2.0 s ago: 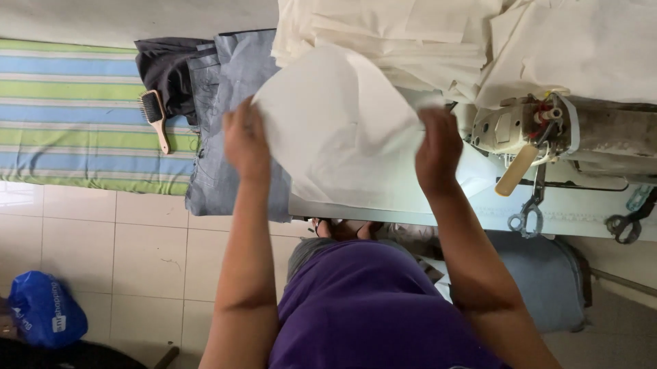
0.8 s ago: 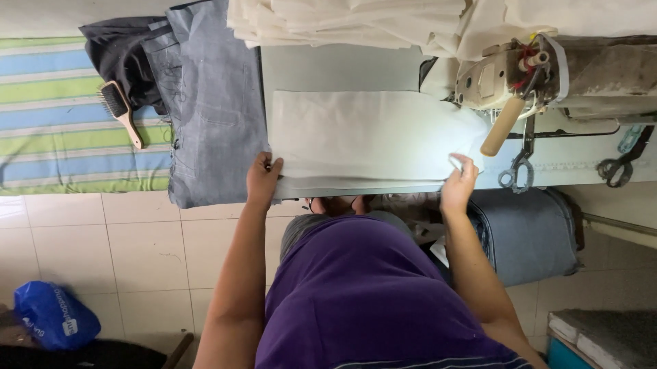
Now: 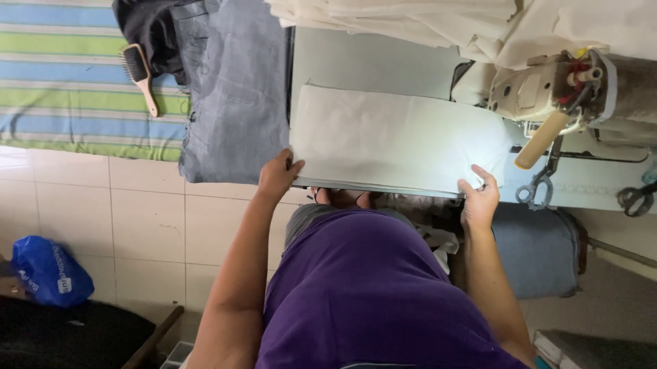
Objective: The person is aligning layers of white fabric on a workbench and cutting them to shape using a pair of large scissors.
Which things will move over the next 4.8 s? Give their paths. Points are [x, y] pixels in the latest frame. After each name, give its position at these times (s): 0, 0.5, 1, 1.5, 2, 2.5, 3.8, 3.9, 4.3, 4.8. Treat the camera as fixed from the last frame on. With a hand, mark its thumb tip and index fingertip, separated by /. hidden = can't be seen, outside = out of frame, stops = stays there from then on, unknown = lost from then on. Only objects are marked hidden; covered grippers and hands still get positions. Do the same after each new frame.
white fabric piece: [395, 140] [419, 136] [432, 144] [498, 158] stops
white fabric piece: hidden hidden hidden hidden hidden hidden outside outside [380, 109] [371, 135]
left hand: [304, 164]/[293, 165] [300, 166]/[291, 166] [302, 161]/[295, 150] [359, 161]/[366, 136] [348, 159]/[323, 137] [326, 162]/[317, 158] [380, 88]/[392, 73] [359, 48]/[401, 44] [393, 140]/[414, 109] [388, 129]/[379, 118]
right hand: [461, 183]/[476, 169] [459, 191]/[472, 171] [462, 195]/[482, 168] [452, 171]/[457, 154] [470, 147]/[487, 128] [462, 146]/[477, 125] [611, 15]/outside [457, 107]/[451, 103] [422, 126]/[415, 120] [379, 146]/[385, 120]

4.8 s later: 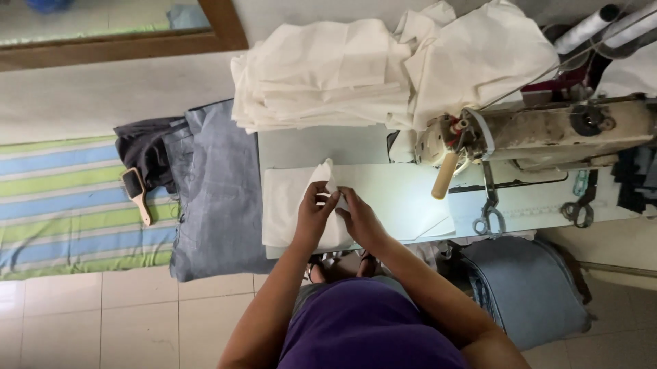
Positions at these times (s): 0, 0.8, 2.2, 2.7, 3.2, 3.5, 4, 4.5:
white fabric piece: [326, 200] [338, 176] [357, 205] [350, 209] [358, 208] stops
left hand: [338, 192]/[331, 186] [312, 176]/[306, 162] [270, 248]/[274, 241] [311, 223]/[307, 202] [312, 223]/[306, 201] [337, 217]/[339, 197] [264, 192]/[257, 186] [285, 181]/[274, 177]
right hand: [336, 208]/[335, 187] [371, 185]/[371, 176] [422, 232]/[425, 213] [422, 228]/[424, 212] [440, 233]/[436, 221] [360, 222]/[359, 208] [425, 200]/[428, 183] [425, 201]/[429, 184]

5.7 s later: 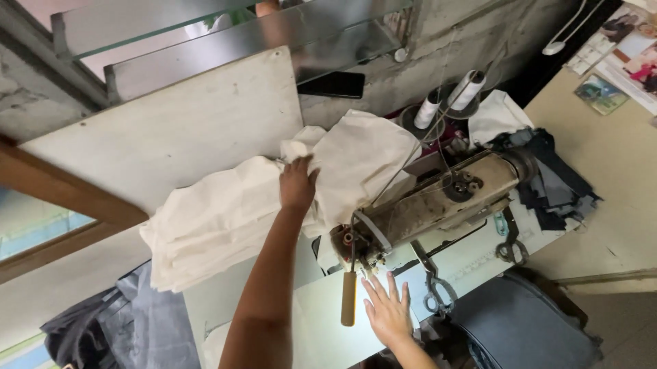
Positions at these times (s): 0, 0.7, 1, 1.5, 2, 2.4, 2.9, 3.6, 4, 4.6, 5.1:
white fabric piece: [300, 147] [250, 229] [225, 359] [225, 345] [284, 336] [296, 336] [299, 335] [294, 341] [298, 338] stops
left hand: [316, 170]/[308, 156] [251, 191]/[260, 193] [232, 297]/[250, 293] [241, 339]/[239, 338] outside outside outside [258, 360]/[251, 335] stops
right hand: [364, 301]/[363, 277] [366, 305]/[364, 282] [288, 354]/[302, 298] [251, 339]/[245, 331] [382, 311]/[391, 295] [379, 321]/[371, 311] [373, 334]/[375, 310] [376, 329]/[377, 306] [387, 315]/[372, 289] [286, 361]/[280, 342] [301, 359]/[298, 333]

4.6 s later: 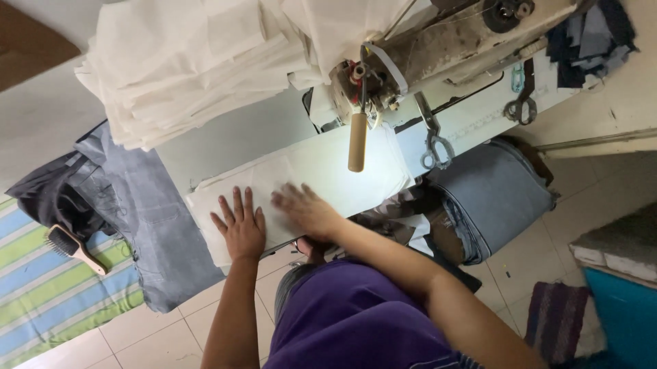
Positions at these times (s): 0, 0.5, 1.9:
left hand: [260, 209]/[248, 187] [263, 209]/[251, 188] [227, 182]/[218, 169]
right hand: [289, 210]/[281, 193] [304, 208]/[299, 186] [326, 178]/[319, 158]

